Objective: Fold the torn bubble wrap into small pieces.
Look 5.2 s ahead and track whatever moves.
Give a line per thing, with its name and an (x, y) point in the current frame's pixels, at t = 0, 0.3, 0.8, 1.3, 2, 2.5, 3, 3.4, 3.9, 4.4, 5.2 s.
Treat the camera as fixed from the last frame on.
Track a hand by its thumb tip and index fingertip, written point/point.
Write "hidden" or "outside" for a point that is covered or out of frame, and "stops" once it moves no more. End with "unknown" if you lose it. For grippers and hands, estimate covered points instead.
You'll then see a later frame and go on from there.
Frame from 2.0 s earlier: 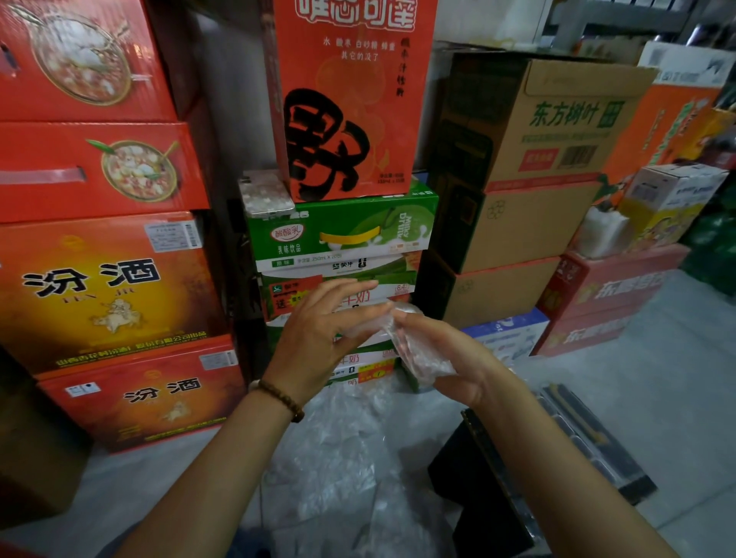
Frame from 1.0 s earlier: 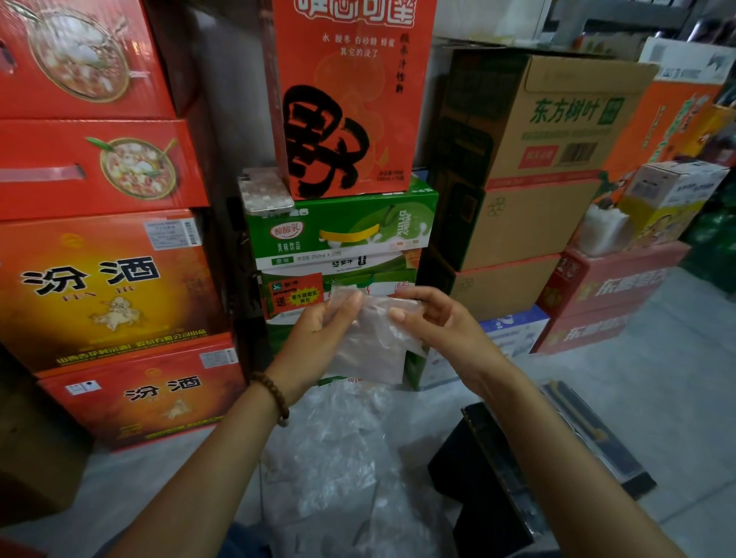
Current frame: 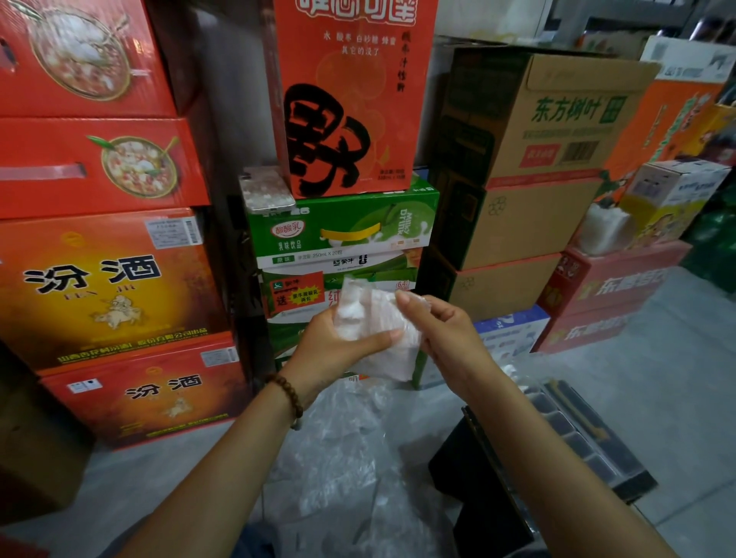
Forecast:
small folded clear plastic wrap: (378, 327) (379, 321) (351, 305) (370, 294) (381, 300) (376, 287) (358, 297) (377, 306) (379, 307) (378, 327) (383, 311)
left hand: (399, 334)/(386, 309) (397, 341)/(384, 307) (368, 317)/(357, 293) (360, 299)/(341, 250) (358, 302)/(366, 316) (365, 286)/(355, 291) (364, 291)/(353, 279) (383, 298)/(373, 292) (344, 283)/(370, 292) (377, 310)/(382, 314) (367, 303)/(350, 297)
right hand: (397, 299)/(391, 313) (400, 298)/(388, 303) (406, 288)/(379, 280) (389, 350)/(387, 299) (405, 306)/(404, 314) (404, 287)/(399, 305) (386, 295)/(381, 313) (392, 282)/(386, 301) (417, 278)/(403, 307) (409, 283)/(400, 317) (400, 299)/(407, 291)

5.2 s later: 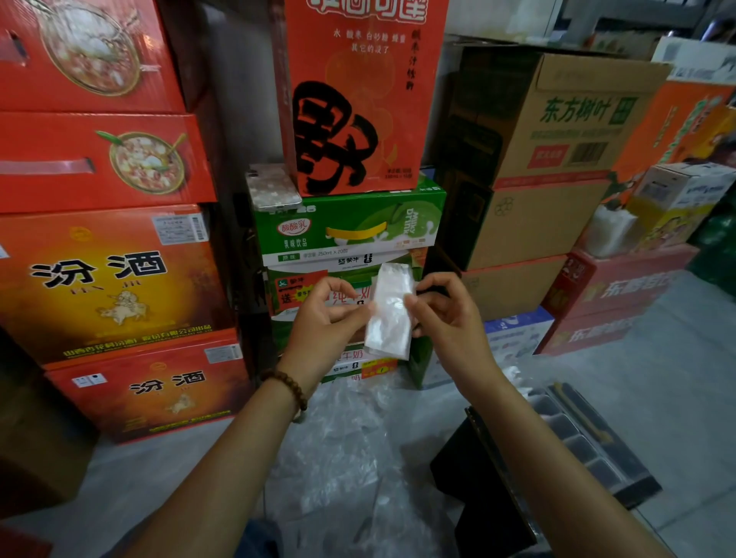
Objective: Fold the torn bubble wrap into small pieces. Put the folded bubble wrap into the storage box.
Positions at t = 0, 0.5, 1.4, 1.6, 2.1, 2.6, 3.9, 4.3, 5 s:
small folded clear plastic wrap: (390, 311) (388, 321) (396, 303) (396, 306) (453, 311) (524, 328) (536, 410) (529, 408) (519, 415)
left hand: (374, 302)/(357, 296) (381, 312)/(383, 297) (401, 294)/(388, 310) (397, 287)/(393, 314) (449, 282)/(455, 306) (520, 305)/(529, 321) (539, 410)/(537, 419) (531, 410)/(525, 410) (512, 416)/(513, 402)
right hand: (407, 299)/(415, 291) (393, 316)/(393, 298) (406, 285)/(393, 311) (405, 290)/(390, 310) (472, 282)/(452, 307) (542, 308)/(512, 320) (549, 400)/(547, 405) (550, 420)/(535, 407) (537, 417)/(527, 405)

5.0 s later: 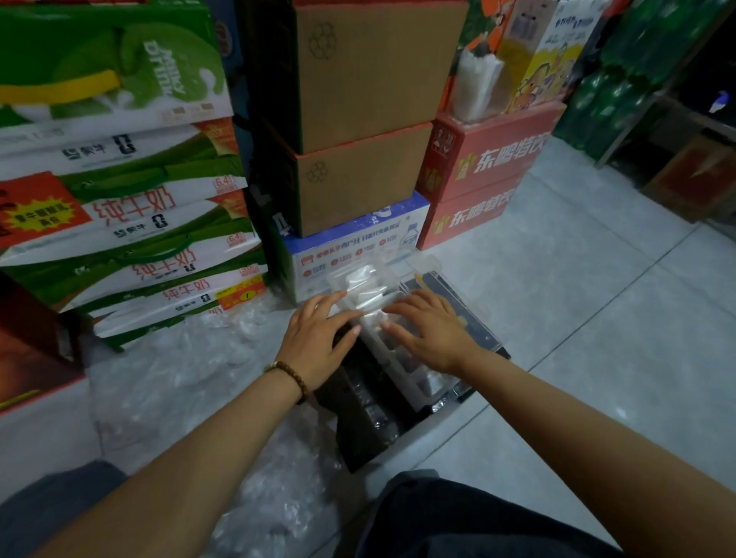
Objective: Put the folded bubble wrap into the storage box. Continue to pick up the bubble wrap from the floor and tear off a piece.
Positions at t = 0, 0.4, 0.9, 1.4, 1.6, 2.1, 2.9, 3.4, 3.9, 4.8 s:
clear plastic wrap with handles: hidden hidden (215, 346) (215, 325) (187, 298) (43, 246) (5, 400) outside (13, 292) outside
left hand: (357, 326)/(362, 308) (221, 331)/(221, 327) (193, 345)/(188, 336) (197, 309)/(209, 319) (173, 259)/(204, 286) (52, 200)/(57, 208) outside/(6, 301) outside/(58, 289) outside outside
right hand: (381, 322)/(380, 308) (265, 312)/(268, 310) (244, 323)/(262, 327) (227, 320)/(233, 323) (198, 315)/(204, 319) (147, 199)/(152, 230) (17, 248)/(87, 196) (42, 239)/(46, 260) (176, 195)/(168, 200) (225, 160)/(223, 162)

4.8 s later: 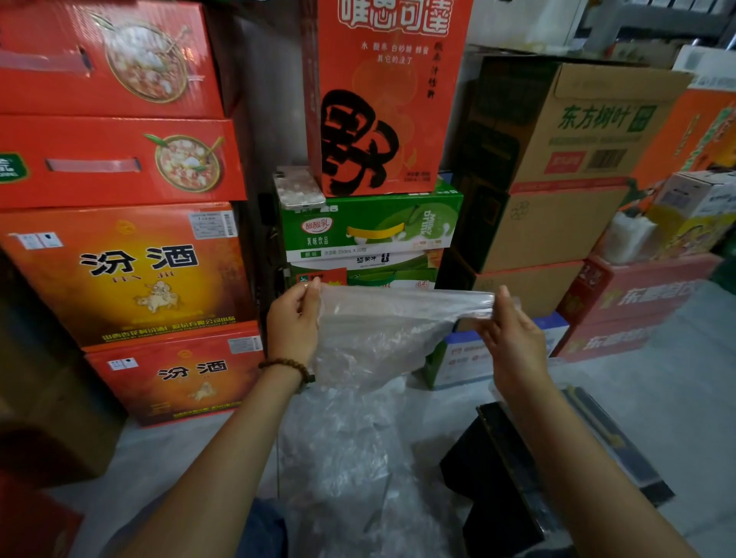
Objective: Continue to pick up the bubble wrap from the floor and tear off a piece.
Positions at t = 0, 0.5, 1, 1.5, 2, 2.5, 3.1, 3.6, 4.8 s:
clear plastic wrap with handles: (385, 328) (378, 336) (355, 345) (337, 337) (350, 335) (341, 338) (369, 334) stops
left hand: (317, 277)/(318, 312) (314, 274)/(328, 300) (301, 282)/(311, 296) (268, 286)/(272, 290) (280, 284)/(283, 301) (281, 290)/(288, 304) (307, 294)/(314, 311) (307, 291)/(317, 318) (296, 288)/(306, 306)
right hand: (501, 291)/(490, 289) (421, 315)/(418, 329) (384, 382)/(381, 377) (394, 363)/(393, 358) (439, 322)/(438, 329) (408, 380)/(404, 375) (453, 323)/(440, 335) (460, 327)/(449, 334) (466, 338)/(454, 356)

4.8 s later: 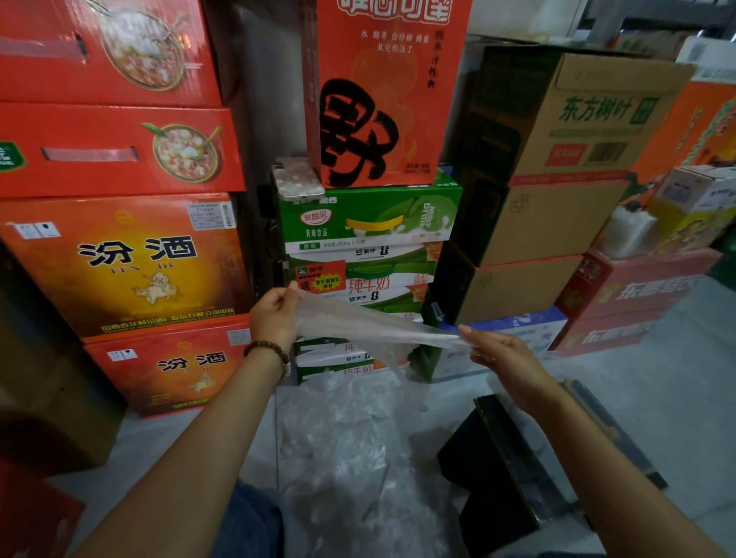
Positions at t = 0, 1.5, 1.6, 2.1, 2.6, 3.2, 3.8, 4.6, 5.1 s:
clear plastic wrap with handles: (370, 329) (387, 359) (388, 356) (388, 365) (390, 358) (404, 366) (402, 373) (411, 354) (449, 321)
left hand: (295, 279)/(305, 297) (349, 286)/(346, 313) (346, 276)/(354, 292) (346, 284)/(355, 280) (349, 284)/(335, 268) (391, 302)/(406, 300) (381, 290)/(397, 311) (402, 329)/(404, 333) (389, 316)/(396, 319)
right hand: (464, 329)/(452, 348) (440, 294)/(435, 314) (440, 292)/(433, 317) (436, 294)/(416, 310) (439, 294)/(414, 296) (410, 295)/(385, 298) (420, 295)/(406, 308) (445, 287)/(429, 301) (492, 277)/(477, 285)

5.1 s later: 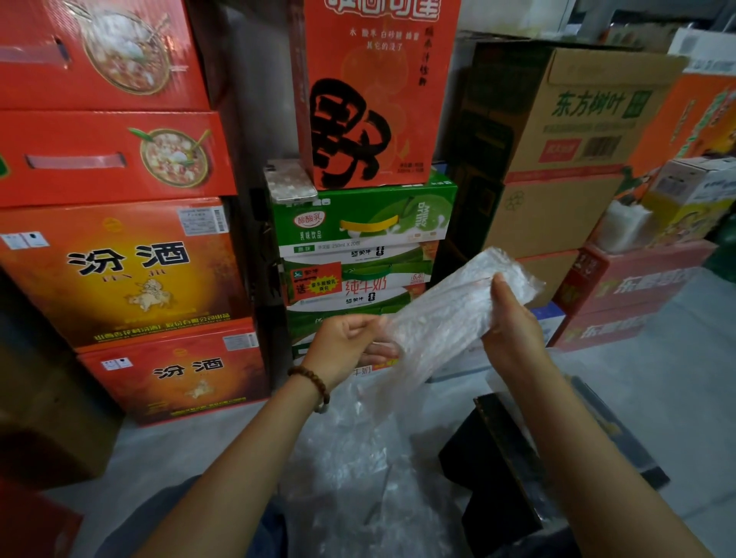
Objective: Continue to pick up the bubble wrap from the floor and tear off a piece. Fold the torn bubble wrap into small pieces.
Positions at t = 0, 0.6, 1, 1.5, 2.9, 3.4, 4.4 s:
clear plastic wrap with handles: (446, 322) (390, 332) (385, 326) (385, 345) (401, 334) (397, 334) (396, 324)
left hand: (386, 319)/(392, 321) (367, 304)/(368, 305) (359, 299)/(350, 283) (367, 308)/(370, 297) (381, 310)/(387, 318) (389, 292)/(394, 310) (363, 271)/(377, 302)
right hand: (489, 276)/(474, 284) (402, 319)/(395, 317) (416, 306)/(423, 283) (414, 314)/(409, 302) (425, 286)/(410, 304) (415, 292)/(410, 304) (428, 276)/(418, 301)

